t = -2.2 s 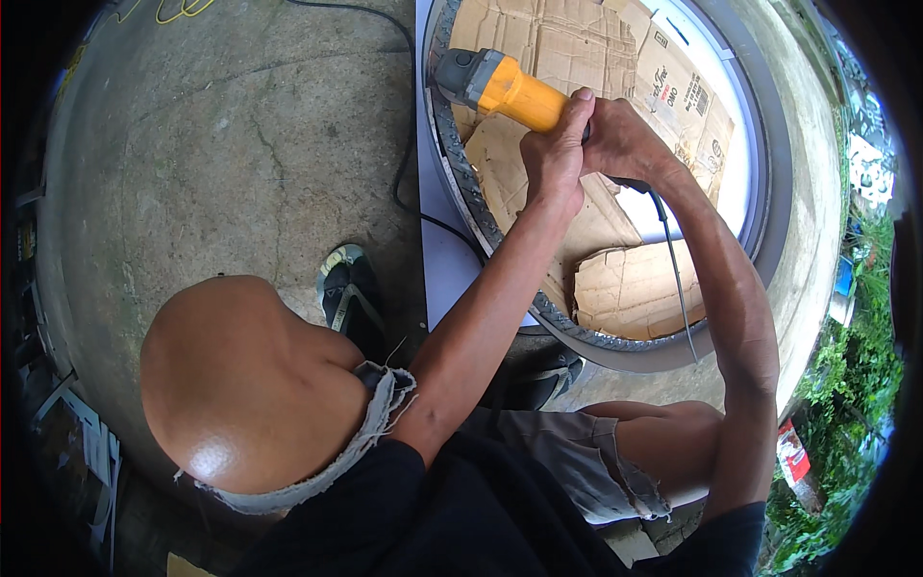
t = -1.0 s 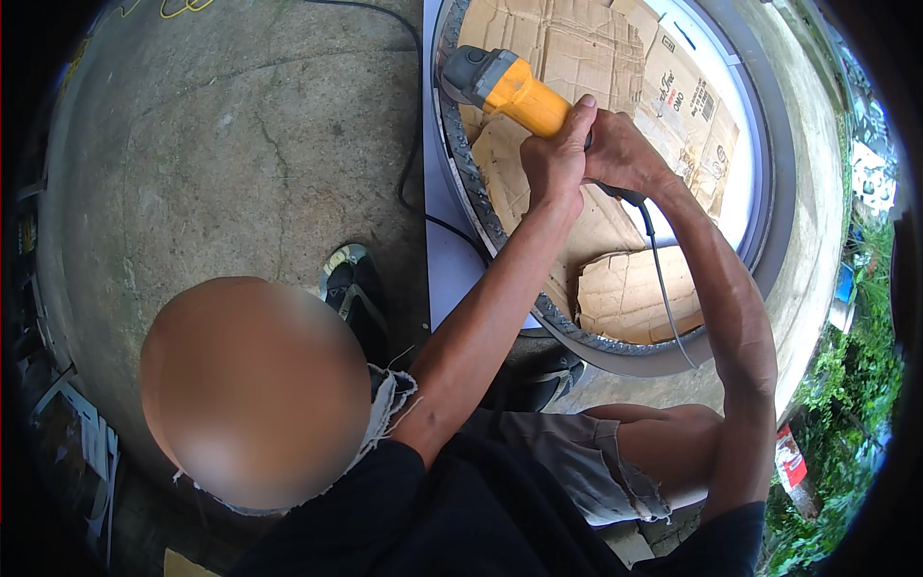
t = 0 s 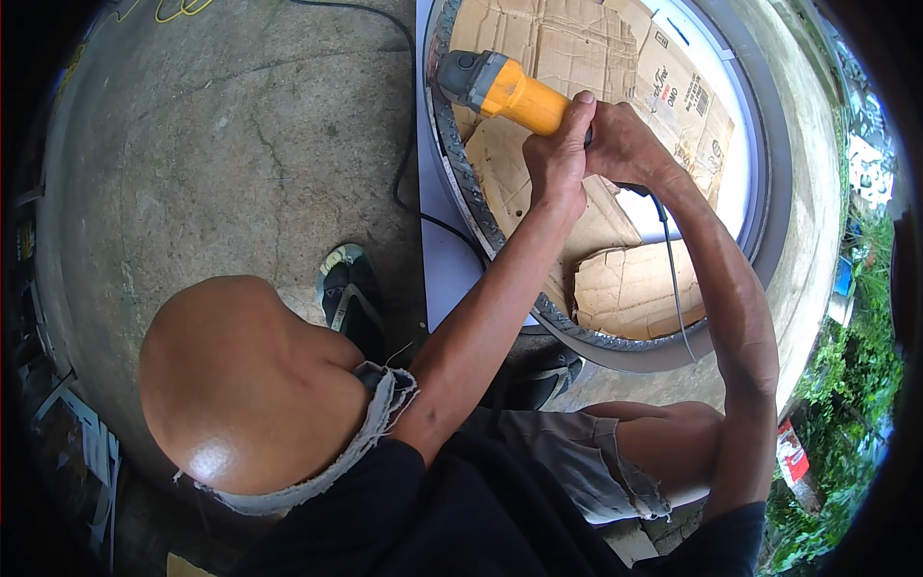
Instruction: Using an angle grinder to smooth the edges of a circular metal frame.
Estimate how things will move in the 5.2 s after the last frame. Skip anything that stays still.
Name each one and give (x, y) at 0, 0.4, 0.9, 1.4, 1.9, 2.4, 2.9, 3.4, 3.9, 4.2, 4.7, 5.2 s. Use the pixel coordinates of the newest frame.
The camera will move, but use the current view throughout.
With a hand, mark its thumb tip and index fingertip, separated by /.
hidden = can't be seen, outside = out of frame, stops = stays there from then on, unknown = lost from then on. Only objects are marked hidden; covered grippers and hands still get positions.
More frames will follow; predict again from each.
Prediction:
right hand: (573, 158)/(587, 136) (575, 165)/(587, 136) (572, 157)/(584, 127) (563, 153)/(571, 125) (560, 152)/(571, 122) (560, 153)/(573, 124) (563, 158)/(578, 128) (561, 155)/(575, 124) stops

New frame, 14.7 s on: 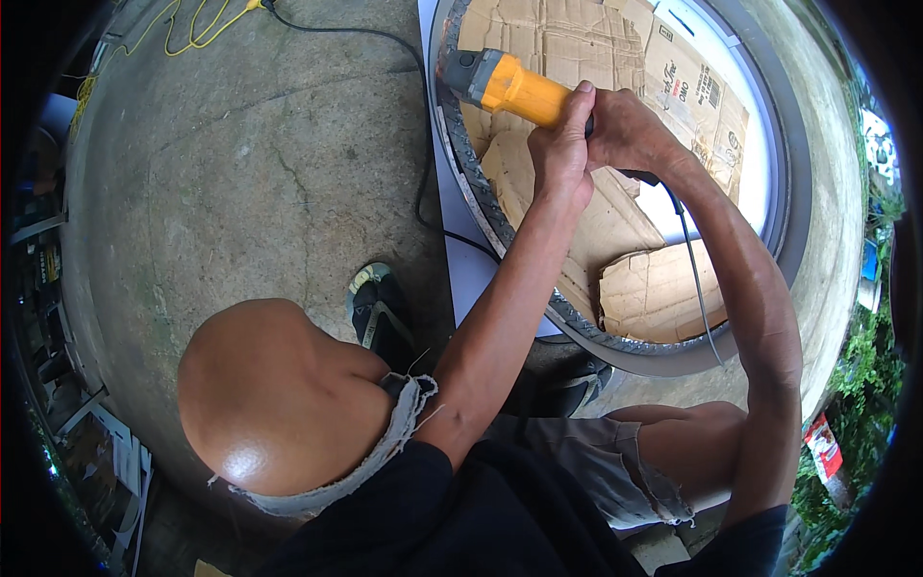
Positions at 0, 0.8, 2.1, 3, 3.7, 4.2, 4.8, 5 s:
yellow corded angle grinder: (532, 95) (531, 97) (543, 93) (533, 82) (683, 43) (880, 180) (881, 202) (889, 202)
left hand: (585, 86)/(583, 95) (583, 88)/(581, 95) (595, 83)/(586, 97) (585, 78)/(585, 89) (734, 71)/(705, 77) (829, 272)/(822, 173) (828, 266)/(866, 231) (830, 264)/(868, 234)
right hand: (584, 157)/(591, 126) (581, 159)/(588, 127) (588, 155)/(594, 122) (570, 138)/(583, 123) (680, 131)/(680, 92) (875, 176)/(853, 146) (880, 193)/(867, 175) (881, 196)/(865, 182)

